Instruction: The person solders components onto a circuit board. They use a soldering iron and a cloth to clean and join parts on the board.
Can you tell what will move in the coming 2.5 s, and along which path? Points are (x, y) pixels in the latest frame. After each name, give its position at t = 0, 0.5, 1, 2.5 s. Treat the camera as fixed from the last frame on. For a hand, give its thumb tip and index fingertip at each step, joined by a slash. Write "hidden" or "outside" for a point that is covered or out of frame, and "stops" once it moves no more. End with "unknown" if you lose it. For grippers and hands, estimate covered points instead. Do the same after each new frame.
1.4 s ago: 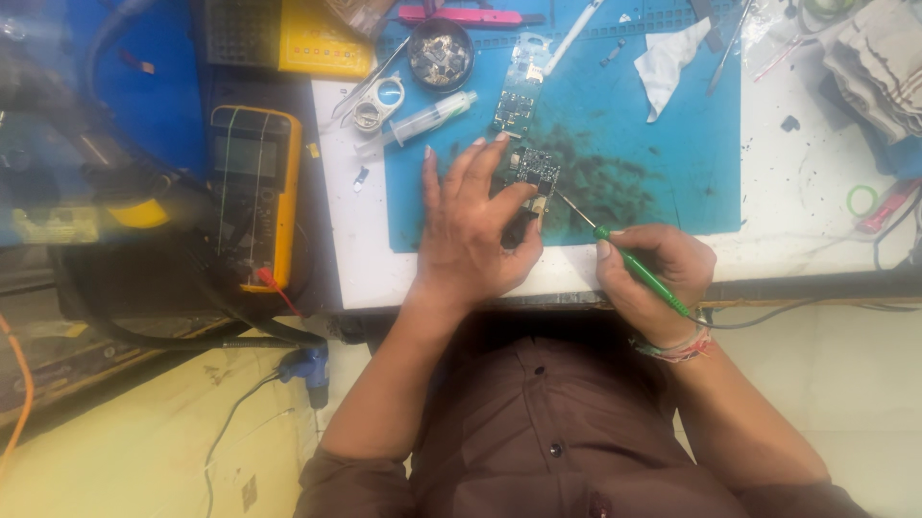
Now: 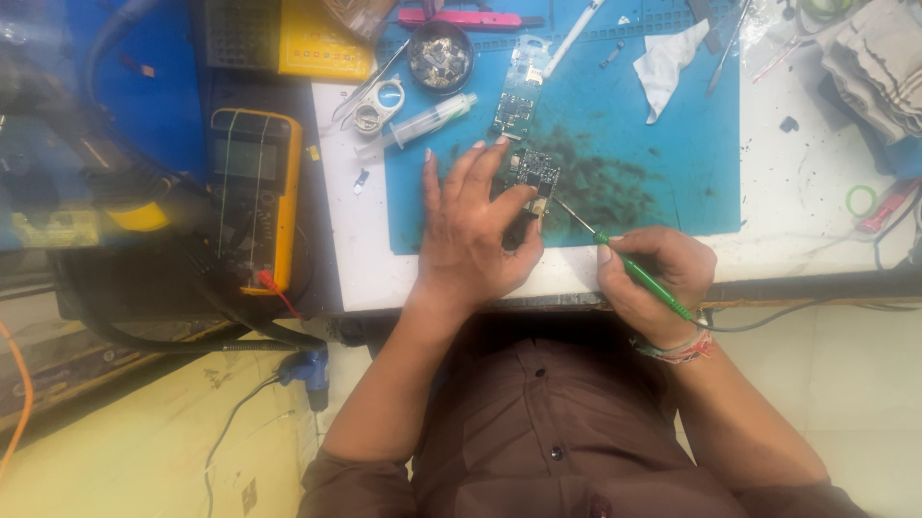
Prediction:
left hand: (534, 226)/(529, 193) (535, 224)/(530, 193) (536, 225)/(530, 194) (534, 226)/(536, 170)

